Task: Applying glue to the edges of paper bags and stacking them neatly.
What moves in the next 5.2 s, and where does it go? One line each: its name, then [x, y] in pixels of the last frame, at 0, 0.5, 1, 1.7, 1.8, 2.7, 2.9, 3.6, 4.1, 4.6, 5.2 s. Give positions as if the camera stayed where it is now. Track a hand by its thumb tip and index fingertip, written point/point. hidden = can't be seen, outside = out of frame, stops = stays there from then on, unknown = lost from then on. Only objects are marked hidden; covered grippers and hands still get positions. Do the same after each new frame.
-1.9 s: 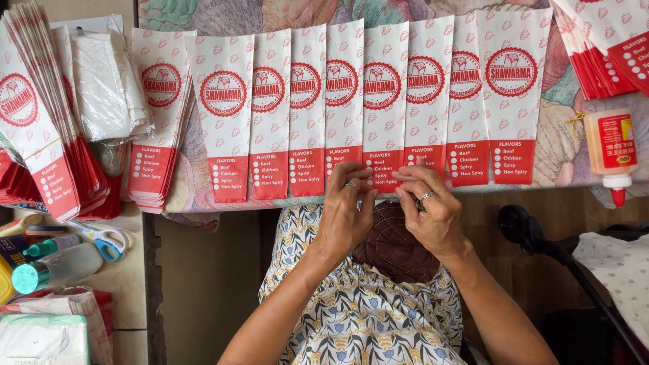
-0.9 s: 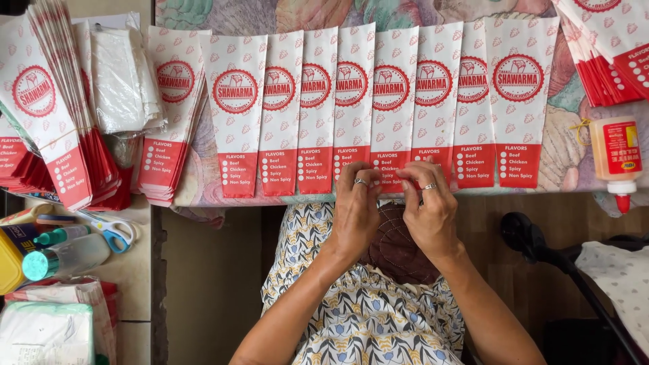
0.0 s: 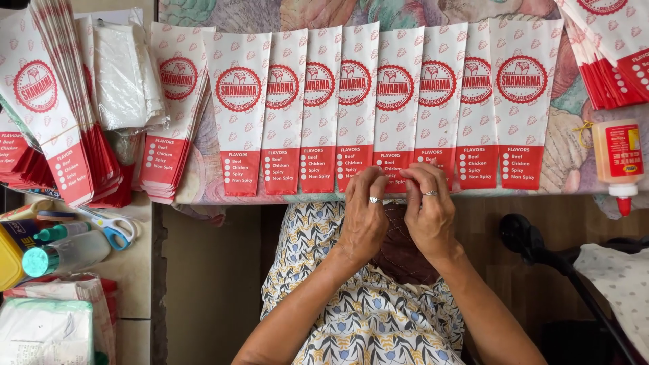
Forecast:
left hand: [376, 191]/[390, 180] [342, 197]/[341, 185] [347, 196]/[344, 186] [345, 195]/[343, 189] [343, 190]/[341, 189] [355, 184]/[343, 175] [342, 184]/[340, 177] [340, 185]/[336, 178] [336, 190]/[340, 181] [305, 198]/[302, 183] [304, 191]/[302, 193]
right hand: [409, 179]/[404, 170] [367, 192]/[366, 176] [357, 198]/[351, 181] [365, 194]/[361, 190] [364, 189]/[365, 190] [364, 183]/[366, 177] [364, 183]/[366, 177] [363, 187]/[364, 178] [366, 185]/[362, 175] [323, 200]/[319, 187] [324, 192]/[326, 193]

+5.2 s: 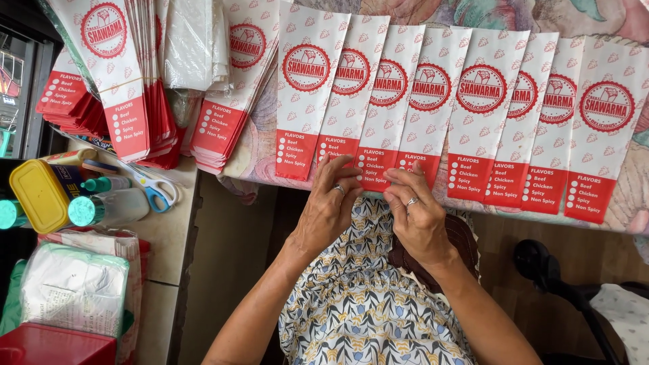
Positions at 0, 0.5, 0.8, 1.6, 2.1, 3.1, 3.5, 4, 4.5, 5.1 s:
left hand: [362, 187]/[359, 188] [364, 179]/[357, 179] [359, 182]/[356, 180] [355, 180]/[353, 174] [328, 190]/[315, 174] [324, 178]/[317, 179] [314, 172]/[306, 168] [313, 172]/[310, 166] [322, 175]/[305, 166] [274, 187]/[267, 166]
right hand: [384, 191]/[385, 193] [382, 186]/[391, 190] [371, 185]/[383, 182] [369, 183]/[385, 179] [352, 191]/[349, 179] [338, 181]/[343, 186] [341, 179]/[344, 182] [344, 181]/[342, 174] [331, 178]/[337, 172] [300, 188]/[293, 177]

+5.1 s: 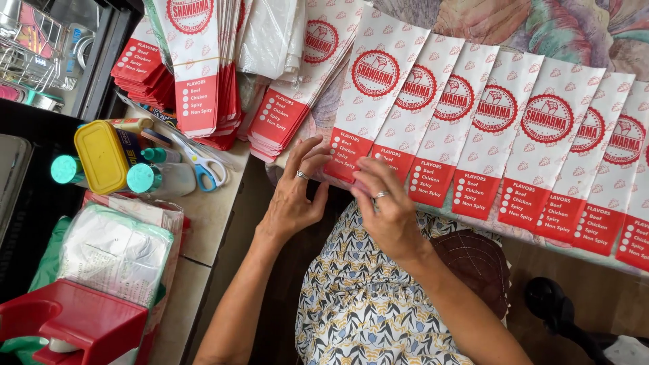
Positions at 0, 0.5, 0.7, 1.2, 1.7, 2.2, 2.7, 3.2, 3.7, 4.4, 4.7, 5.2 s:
left hand: [328, 180]/[330, 159] [326, 180]/[330, 177] [325, 175]/[325, 175] [339, 175]/[322, 170] [334, 170]/[317, 161] [328, 165]/[308, 153] [352, 168]/[321, 151] [338, 161]/[325, 155] [463, 283]/[473, 251] [463, 277]/[441, 273] [452, 282]/[460, 269] [544, 243]/[593, 233]
right hand: [354, 186]/[351, 173] [350, 189]/[350, 183] [350, 185]/[351, 185] [351, 179]/[356, 185] [347, 181]/[354, 175] [353, 179]/[357, 172] [359, 177]/[360, 172] [364, 175]/[367, 173] [469, 281]/[480, 264] [485, 293]/[502, 311] [487, 295]/[491, 291] [602, 258]/[603, 247]

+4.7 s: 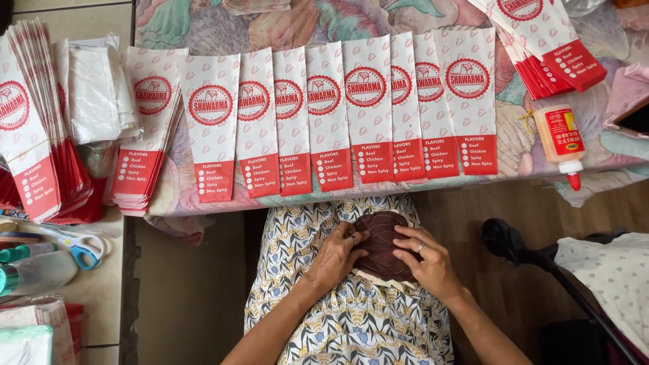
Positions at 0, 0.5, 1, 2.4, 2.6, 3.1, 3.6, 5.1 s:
red and white shawarma paper bag: [212, 129] [212, 129] [212, 129] [285, 117] [287, 117] hidden hidden hidden
stack of red and white shawarma paper bags: hidden hidden hidden [329, 117] [331, 117] [330, 124] [313, 91] [309, 119]
left hand: [367, 253]/[370, 238] [386, 183]/[408, 159] [399, 167]/[397, 140] [304, 118]/[261, 102] [316, 113]/[273, 98] [329, 113]/[301, 114] [297, 107]/[282, 113] [290, 127]/[276, 120]
right hand: [394, 251]/[394, 246] [434, 176]/[431, 167] [406, 169]/[408, 154] [353, 138]/[386, 98] [350, 126]/[389, 92] [344, 139]/[376, 96] [332, 113]/[327, 78] [388, 135]/[380, 124]

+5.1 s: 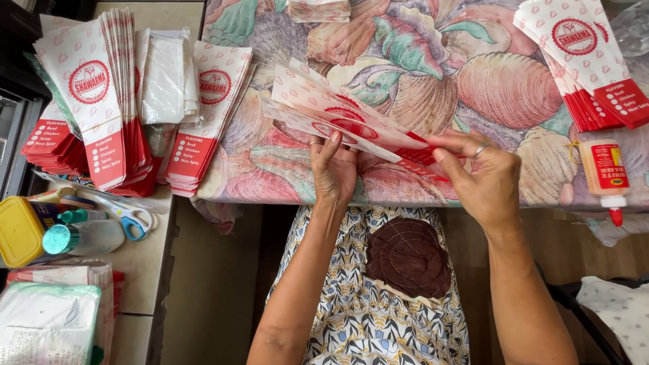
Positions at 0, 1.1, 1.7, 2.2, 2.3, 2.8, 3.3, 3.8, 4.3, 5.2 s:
stack of red and white shawarma paper bags: [360, 127] [361, 123] [366, 121] [374, 158] [372, 154] [375, 162] [383, 161] [384, 159] stops
left hand: [339, 132]/[325, 124] [340, 138]/[323, 131] [362, 149]/[345, 133] [324, 162]/[295, 125] [330, 163]/[296, 120] [334, 162]/[312, 122] [342, 159]/[322, 124] [331, 160]/[315, 128] [333, 160]/[318, 130] [329, 153]/[316, 131]
right hand: [436, 150]/[430, 139] [441, 158]/[452, 145] [407, 170]/[465, 127] [425, 169]/[438, 151] [418, 173]/[435, 148] [464, 177]/[463, 157] [472, 159]/[468, 156] [463, 155]/[465, 151] [476, 156]/[474, 150] [475, 159]/[462, 149]

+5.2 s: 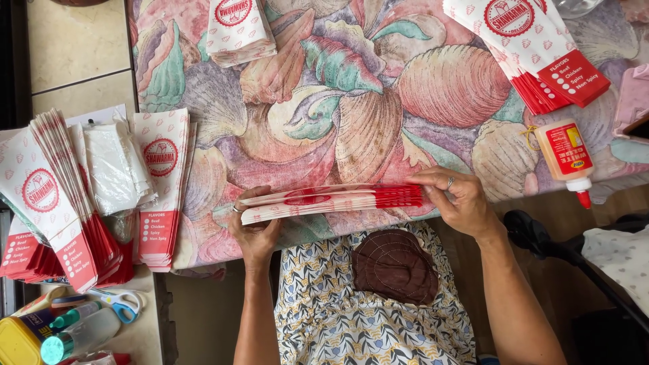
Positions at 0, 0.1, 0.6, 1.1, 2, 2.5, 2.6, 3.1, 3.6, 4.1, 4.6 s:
stack of red and white shawarma paper bags: [333, 201] [332, 200] [337, 196] [335, 204] [380, 327] outside outside [373, 321] [399, 289] [381, 300] [411, 225]
left hand: [283, 207]/[264, 190] [283, 205]/[261, 187] [299, 210]/[272, 186] [291, 208]/[274, 192] outside/[439, 324] outside outside/[428, 359] [348, 285]/[355, 284] [398, 269]/[399, 268] [377, 254]/[381, 258] [341, 215]/[341, 213]
right hand: [426, 183]/[409, 179] [428, 197]/[410, 179] [397, 203]/[409, 155] [408, 200]/[410, 198] [440, 335]/[449, 335] outside outside [460, 294]/[467, 306] [406, 264]/[410, 265] [418, 294]/[392, 249] [461, 225]/[481, 230]

